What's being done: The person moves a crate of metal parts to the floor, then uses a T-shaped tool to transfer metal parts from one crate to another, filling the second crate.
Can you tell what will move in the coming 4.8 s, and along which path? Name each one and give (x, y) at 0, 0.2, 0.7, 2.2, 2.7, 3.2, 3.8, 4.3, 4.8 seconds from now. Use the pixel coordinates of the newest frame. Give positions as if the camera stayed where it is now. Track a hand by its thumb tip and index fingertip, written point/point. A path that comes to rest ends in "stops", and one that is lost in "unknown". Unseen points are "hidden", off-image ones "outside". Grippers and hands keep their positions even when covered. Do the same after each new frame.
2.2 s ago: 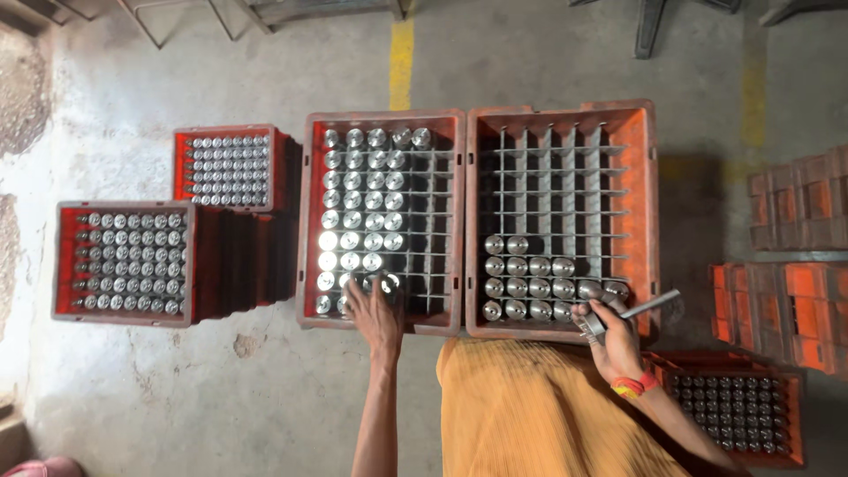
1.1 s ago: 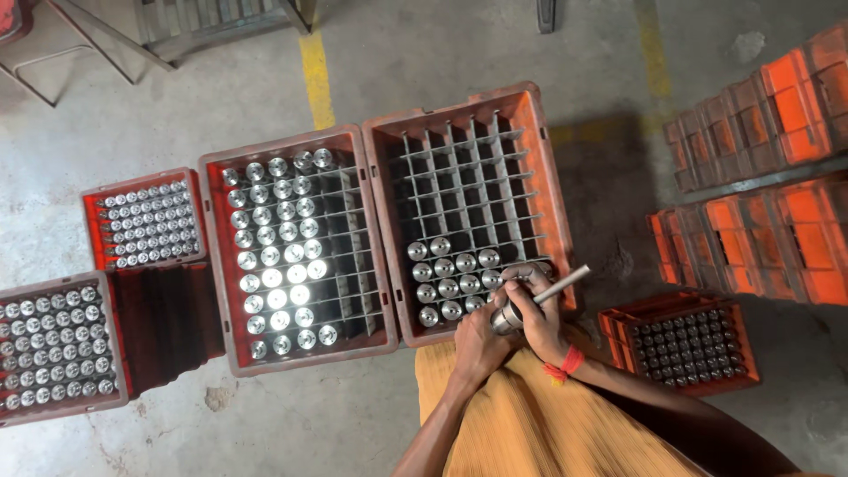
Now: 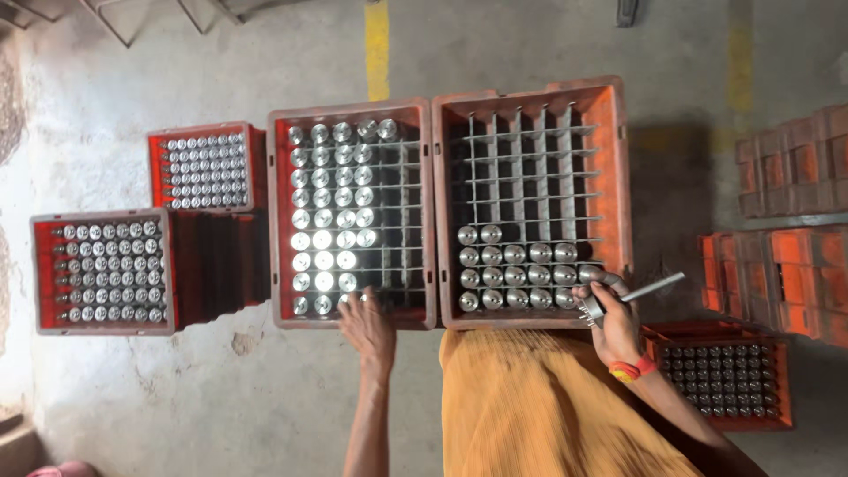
T-shaped metal tool: (620, 299) (593, 294) (571, 301) (633, 306) (591, 306) (561, 286) (586, 294) (654, 276) (626, 300)
shiny metal cylinder: (368, 303) (370, 300) (390, 294) (593, 252) stops
shiny metal cylinder: (366, 238) (366, 238) (366, 238) (366, 238) (361, 250) (505, 310) (552, 314) (512, 237) (515, 233)
left hand: (382, 303)/(371, 283) (376, 296)/(355, 285) (407, 279)/(403, 279) (435, 271)/(429, 254) (371, 258)/(348, 243) (523, 320)/(508, 304) (560, 335)/(547, 313) (502, 261)/(510, 226) (379, 224)/(355, 207)
right hand: (594, 285)/(593, 277) (568, 282)/(565, 275) (545, 287)/(541, 280) (607, 291)/(605, 284) (564, 292)/(560, 284) (531, 273)/(530, 266) (557, 279)/(553, 274) (627, 258)/(627, 250) (601, 283)/(600, 275)

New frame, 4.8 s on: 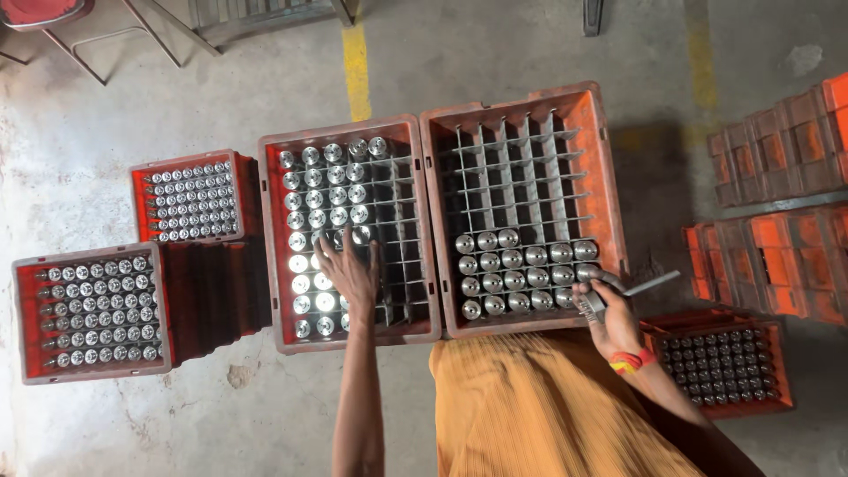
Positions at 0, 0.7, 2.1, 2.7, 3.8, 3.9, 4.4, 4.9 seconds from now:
T-shaped metal tool: (620, 295) (559, 288) (625, 294) (584, 303) (647, 265) (639, 275) (625, 297) (600, 310)
shiny metal cylinder: (360, 236) (473, 298) (533, 235) stops
shiny metal cylinder: (359, 213) (359, 213) (360, 214) (391, 259) (553, 234) stops
shiny metal cylinder: (356, 193) (356, 193) (356, 193) (356, 193) (356, 193) (356, 193) (357, 193) (380, 242)
left hand: (372, 241)/(347, 226) (496, 295)/(484, 293) (372, 221)/(355, 213) (379, 255)/(381, 249) (518, 260)/(556, 227) (539, 255)/(552, 238) (368, 198)/(341, 181) (390, 242)/(362, 229)
right hand: (594, 281)/(592, 274) (534, 282)/(530, 274) (598, 281)/(596, 274) (558, 291)/(555, 282) (619, 251)/(618, 242) (615, 261)/(612, 251) (598, 282)/(594, 274) (575, 299)/(572, 289)

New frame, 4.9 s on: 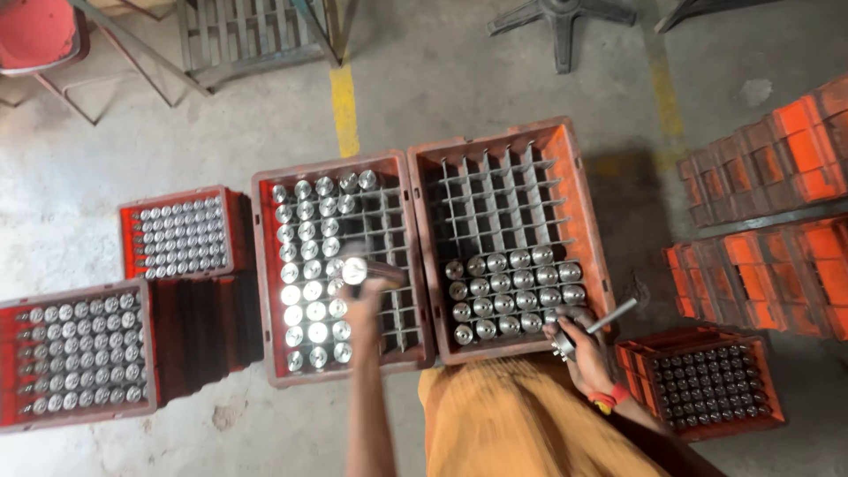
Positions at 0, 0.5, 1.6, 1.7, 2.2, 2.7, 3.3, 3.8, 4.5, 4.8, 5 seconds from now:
T-shaped metal tool: (587, 331) (548, 312) (640, 303) (639, 308) (567, 306) (537, 317) (559, 313) (618, 276) (577, 254) (557, 227) (470, 254)
shiny metal cylinder: (371, 272) (516, 340) (571, 257) (571, 257) (571, 257) (571, 257) (571, 257) (571, 257) (570, 251) stops
shiny metal cylinder: (341, 332) (341, 332) (341, 332) (341, 332) (340, 333) (430, 331) (530, 344) (440, 255) (450, 254) stops
left hand: (381, 271)/(354, 260) (530, 353)/(512, 326) (503, 297)/(501, 283) (448, 308)/(441, 295) (354, 335)/(326, 331) (448, 324)/(443, 318) (550, 360)/(533, 340) (442, 276)/(442, 241) (361, 356)/(330, 340) (358, 348)/(343, 354) (361, 347)/(342, 351)
right hand: (563, 321)/(559, 312) (519, 301)/(516, 293) (614, 292)/(612, 284) (610, 294)/(608, 287) (542, 299)/(537, 293) (511, 311)/(507, 304) (534, 307)/(529, 300) (609, 256)/(591, 260) (583, 269)/(567, 240) (554, 237)/(550, 208) (463, 265)/(458, 220)

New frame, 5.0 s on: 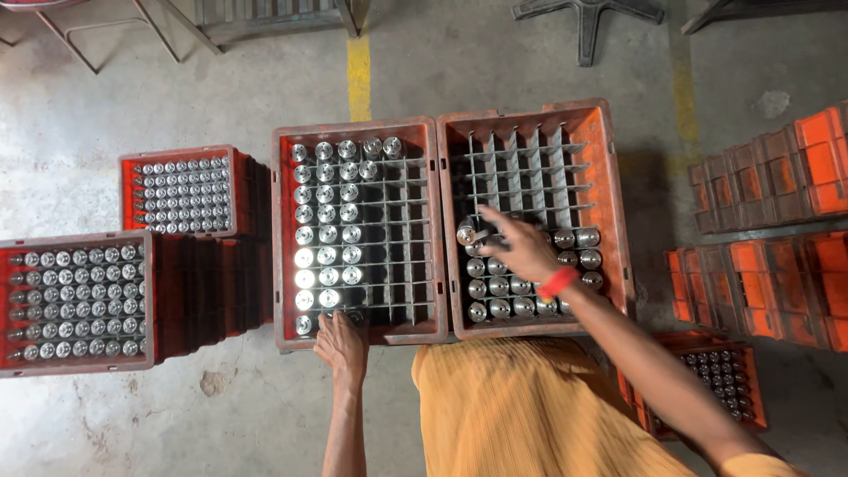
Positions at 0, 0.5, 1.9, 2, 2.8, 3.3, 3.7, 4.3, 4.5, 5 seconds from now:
T-shaped metal tool: (488, 233) (506, 216) (594, 295) (589, 303) (627, 303) (592, 301) (558, 310) (566, 308) (591, 291) (636, 298)
shiny metal cylinder: (354, 319) (356, 316) (550, 320) (553, 323) (489, 225) stops
shiny metal cylinder: (351, 276) (351, 276) (351, 276) (351, 276) (351, 276) (348, 279) (390, 294) (540, 326) (545, 318) (506, 227)
left hand: (364, 320)/(345, 322) (369, 315)/(347, 314) (559, 335)/(547, 315) (562, 342)/(549, 319) (458, 259)/(470, 236) (362, 281)/(334, 270) (404, 285)/(398, 286) (551, 347)/(532, 330) (557, 332)/(542, 310) (492, 253)/(501, 226)
right hand: (479, 244)/(480, 198) (488, 216)/(486, 199) (567, 277)/(563, 268) (561, 283)/(556, 274) (605, 285)/(605, 274) (571, 283)/(554, 303) (536, 298)/(523, 314) (543, 292)/(530, 307) (571, 277)/(560, 289) (617, 279)/(598, 286)

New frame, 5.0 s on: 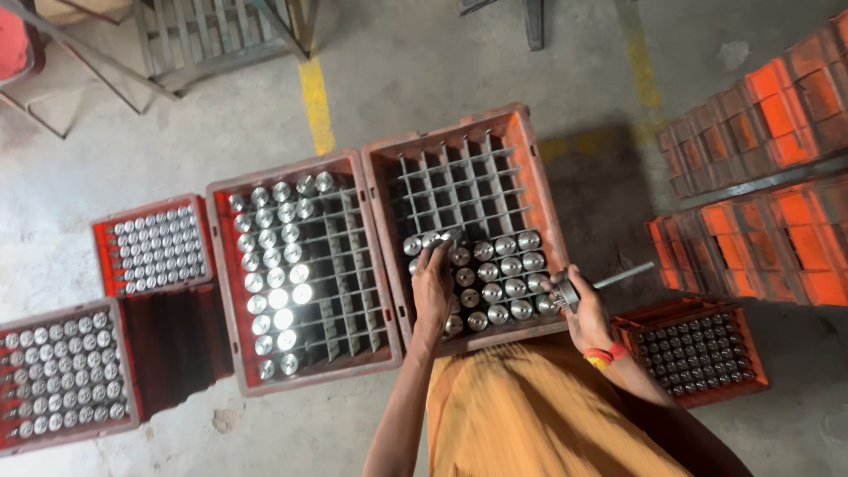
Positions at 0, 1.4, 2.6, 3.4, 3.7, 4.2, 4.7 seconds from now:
T-shaped metal tool: (595, 285) (514, 298) (609, 275) (544, 291) (538, 307) (532, 304) (601, 285)
shiny metal cylinder: (289, 363) (464, 334) (475, 233) stops
shiny metal cylinder: (264, 344) (264, 344) (264, 344) (263, 345) (262, 375) (493, 336) (507, 299)
left hand: (445, 265)/(449, 237) (477, 339)/(464, 322) (470, 249)/(475, 218) (285, 346)/(263, 336) (262, 386)/(255, 366) (511, 349)/(497, 326) (524, 309)/(503, 280)
right hand: (574, 269)/(558, 278) (489, 290)/(482, 302) (590, 256)/(572, 269) (521, 281)/(509, 293) (516, 295)/(504, 309) (506, 293)/(496, 313) (580, 267)/(563, 279)

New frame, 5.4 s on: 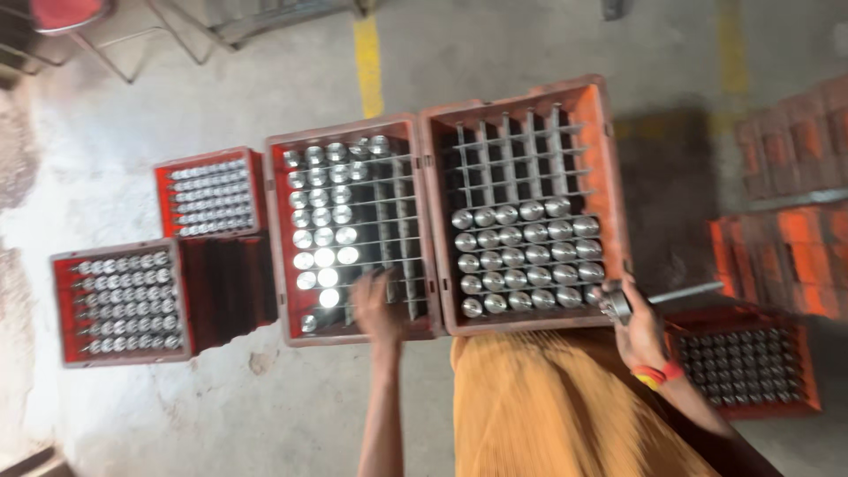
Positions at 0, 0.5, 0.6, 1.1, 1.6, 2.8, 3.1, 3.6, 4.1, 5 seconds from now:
T-shaped metal tool: (652, 299) (591, 288) (594, 292) (570, 287) (582, 307) (609, 285) (595, 296) (571, 284) (635, 270) (609, 289)
shiny metal cylinder: (310, 323) (311, 316) (309, 318) (388, 286) (549, 324) (584, 201) stops
shiny metal cylinder: (329, 298) (329, 298) (329, 298) (329, 298) (329, 298) (335, 295) (320, 321) (532, 316) (510, 266) (465, 192)
left hand: (391, 292)/(390, 267) (317, 314)/(307, 314) (325, 312)/(310, 309) (410, 288)/(410, 294) (557, 344)/(545, 327) (352, 297)/(329, 290) (318, 320)/(300, 312) (549, 333)/(539, 310) (528, 278)/(510, 255) (341, 282)/(321, 260)
right hand: (627, 279)/(612, 283) (568, 274)/(554, 285) (573, 277)/(559, 287) (544, 274)/(531, 284) (552, 291)/(541, 310) (588, 267)/(575, 276) (572, 281)/(558, 292) (544, 271)/(532, 289) (614, 247)/(601, 251) (587, 271)/(574, 277)

